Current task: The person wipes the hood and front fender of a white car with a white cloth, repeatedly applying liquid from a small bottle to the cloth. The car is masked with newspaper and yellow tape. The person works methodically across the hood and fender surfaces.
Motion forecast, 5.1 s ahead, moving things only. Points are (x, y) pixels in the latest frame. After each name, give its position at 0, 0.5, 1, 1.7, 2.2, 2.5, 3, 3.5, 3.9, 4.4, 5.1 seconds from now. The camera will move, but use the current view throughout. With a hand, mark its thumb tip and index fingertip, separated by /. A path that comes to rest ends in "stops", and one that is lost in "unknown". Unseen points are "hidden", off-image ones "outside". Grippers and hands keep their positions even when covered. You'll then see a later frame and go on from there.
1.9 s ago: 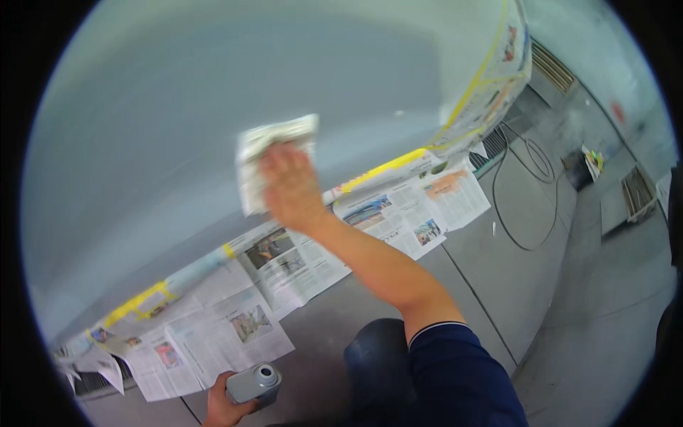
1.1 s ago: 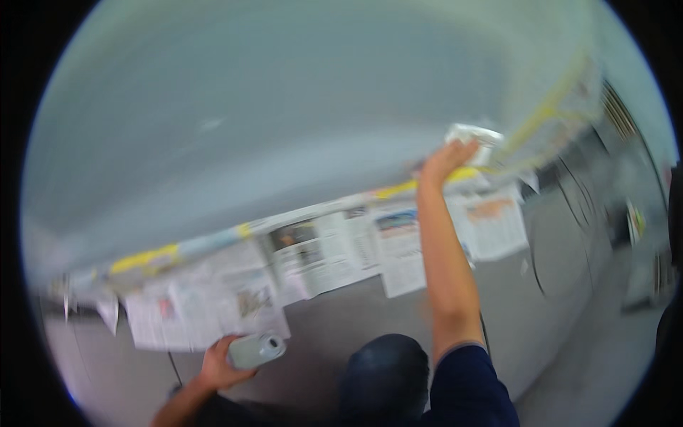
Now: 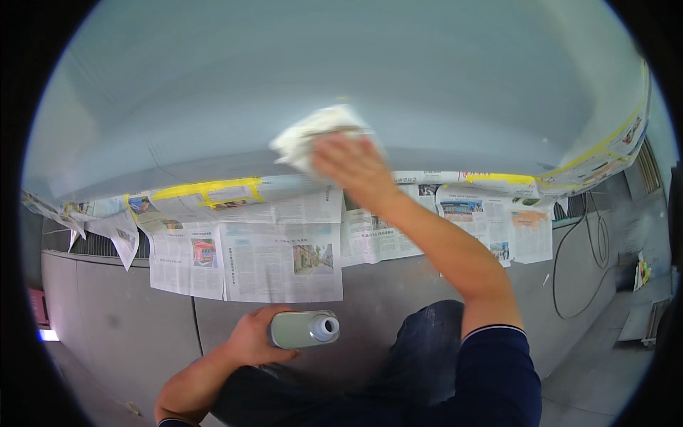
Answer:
white cloth: (322, 138) (543, 165) (491, 153) (193, 170) (405, 173) (527, 164) (540, 174) (487, 172) (354, 170) (183, 182) (101, 207)
small metal solvent bottle: (302, 330) (319, 317) (327, 318) (312, 356) (308, 337) (300, 322) (314, 327) (264, 343) (140, 315) (105, 329) (64, 318)
left hand: (296, 353)/(291, 311) (316, 339)/(307, 302) (319, 340)/(316, 301) (297, 374)/(305, 338) (297, 358)/(304, 320) (296, 335)/(289, 304) (311, 347)/(300, 312) (264, 371)/(246, 326) (143, 341)/(126, 300) (105, 342)/(96, 323) (66, 330)/(60, 318)
right hand: (345, 163)/(314, 155) (539, 160)/(554, 160) (502, 143)/(482, 138) (179, 174)/(183, 167) (401, 169)/(397, 162) (532, 157)/(526, 155) (552, 163)/(540, 153) (492, 152)/(481, 145) (357, 149)/(348, 137) (180, 172)/(185, 170) (102, 195)/(103, 194)

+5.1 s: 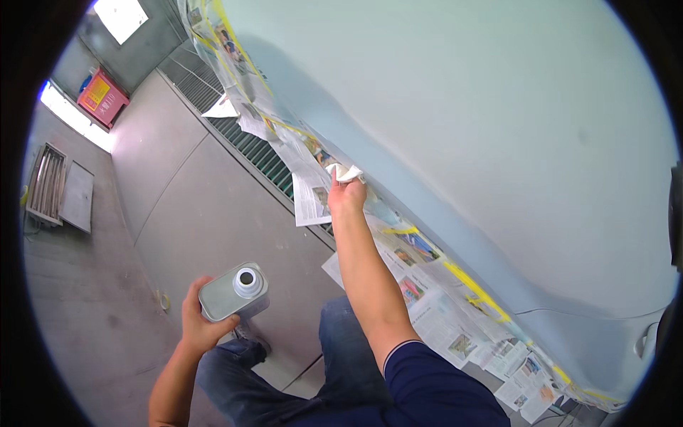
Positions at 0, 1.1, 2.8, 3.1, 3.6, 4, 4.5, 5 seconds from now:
white cloth: (345, 173) (280, 239) (345, 248) (492, 303) (455, 240) (362, 147) (385, 167) (518, 294)
small metal solvent bottle: (235, 295) (256, 260) (279, 260) (269, 258) (279, 266) (273, 263) (269, 260) (265, 262)
left hand: (236, 317)/(215, 282) (268, 252)/(266, 227) (275, 265)/(277, 239) (260, 260)/(260, 236) (274, 269)/(279, 245) (270, 265)/(276, 243) (270, 261)/(274, 238) (263, 265)/(267, 243)
right hand: (359, 167)/(356, 161) (271, 245)/(277, 223) (356, 235)/(347, 231) (498, 300)/(495, 289) (466, 241)/(463, 228) (371, 156)/(370, 144) (408, 173)/(403, 163) (529, 296)/(527, 286)

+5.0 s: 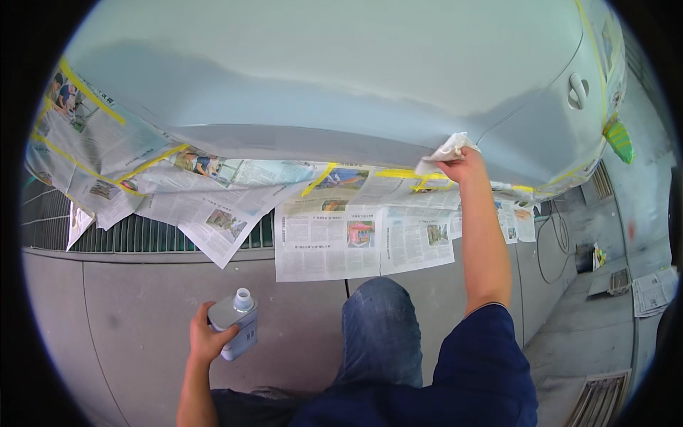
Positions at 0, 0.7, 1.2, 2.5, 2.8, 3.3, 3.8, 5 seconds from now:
white cloth: (448, 153) (266, 103) (170, 104) (139, 75) (169, 41) (507, 96) outside (539, 97)
left hand: (236, 328)/(216, 306) (250, 328)/(230, 304) (246, 322)/(227, 298) (247, 323)/(229, 296) (242, 321)/(224, 296) (243, 322)/(223, 301) (245, 320)/(227, 298) (237, 314)/(220, 296)
right hand: (459, 145)/(448, 143) (262, 142)/(246, 113) (183, 133)/(163, 117) (131, 113)/(115, 92) (167, 70)/(148, 52) (487, 97)/(511, 88) (371, 13)/outside (542, 85)/(553, 91)

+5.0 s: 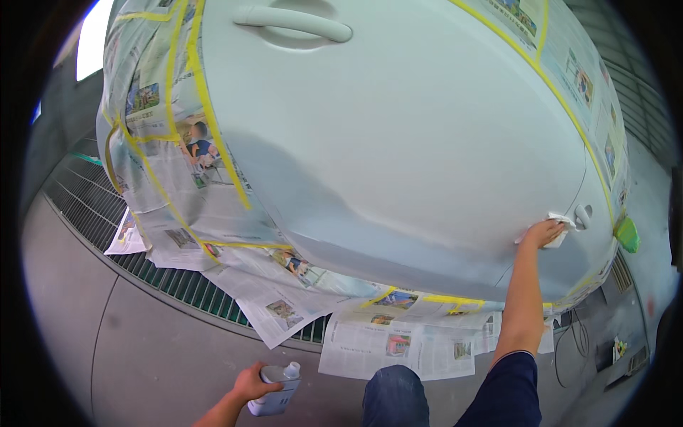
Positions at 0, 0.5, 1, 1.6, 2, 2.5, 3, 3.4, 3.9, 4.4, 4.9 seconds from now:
white cloth: (553, 228) (445, 111) (232, 42) (367, 76) (552, 156) (558, 171) (373, 28) (249, 6) outside outside outside
small metal solvent bottle: (274, 390) (275, 385) (270, 385) (225, 375) (216, 367) (238, 334) (241, 344) (236, 343) (231, 345) (243, 341) (238, 344)
left hand: (283, 387)/(266, 369) (283, 384)/(269, 365) (278, 383)/(267, 362) (233, 387)/(214, 367) (220, 369)/(198, 353) (243, 342)/(220, 323) (247, 348)/(227, 332) (241, 343)/(223, 329) (237, 342)/(219, 330) (247, 342)/(228, 330) (244, 343)/(226, 330)
right hand: (555, 218)/(564, 219) (417, 137)/(431, 104) (202, 87)/(217, 48) (350, 108)/(351, 72) (535, 162)/(552, 144) (554, 171)/(568, 155) (346, 67)/(346, 24) (228, 40)/(226, 8) (295, 0)/outside outside outside

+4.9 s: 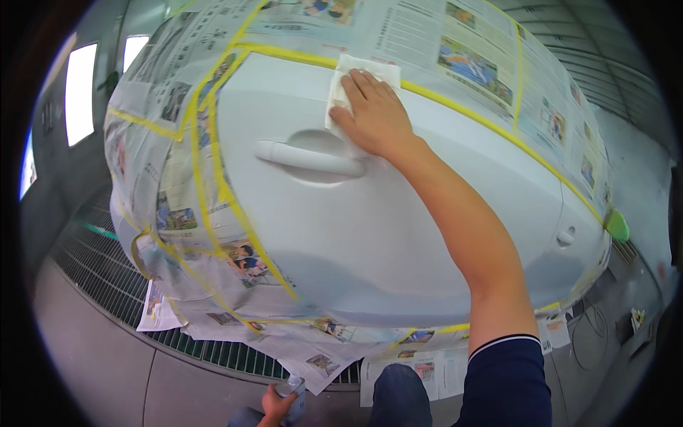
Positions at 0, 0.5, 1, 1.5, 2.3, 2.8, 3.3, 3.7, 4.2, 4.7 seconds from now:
white cloth: (363, 91) (507, 158) (554, 195) (539, 217) (284, 134) (296, 191) (326, 194) (391, 186) (307, 131) (319, 148)
right hand: (337, 110)/(349, 78) (492, 163)/(502, 139) (547, 187)/(554, 175) (527, 210)/(545, 200) (268, 179)/(262, 138) (302, 218)/(290, 180) (342, 216)/(324, 190) (404, 216)/(393, 187) (304, 161)/(321, 148) (303, 141)/(319, 148)

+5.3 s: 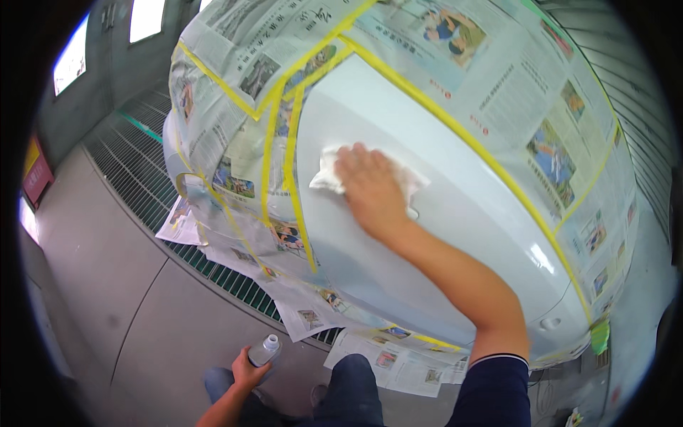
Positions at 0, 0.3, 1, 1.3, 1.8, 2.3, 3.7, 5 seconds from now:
white cloth: (357, 173) (312, 158) (89, 227) (35, 218) (42, 164) (62, 126) (143, 117) (184, 100)
small metal solvent bottle: (263, 355) (252, 390) hidden hidden hidden hidden (143, 90) (159, 163)
left hand: (268, 363)/(248, 347) (260, 402)/(233, 383) unknown
right hand: (351, 183)/(344, 158) (313, 169)/(299, 153) (97, 187)/(101, 193) (35, 178)/(32, 199) (50, 139)/(38, 153) (71, 108)/(61, 116) (147, 116)/(153, 122) (179, 109)/(187, 97)

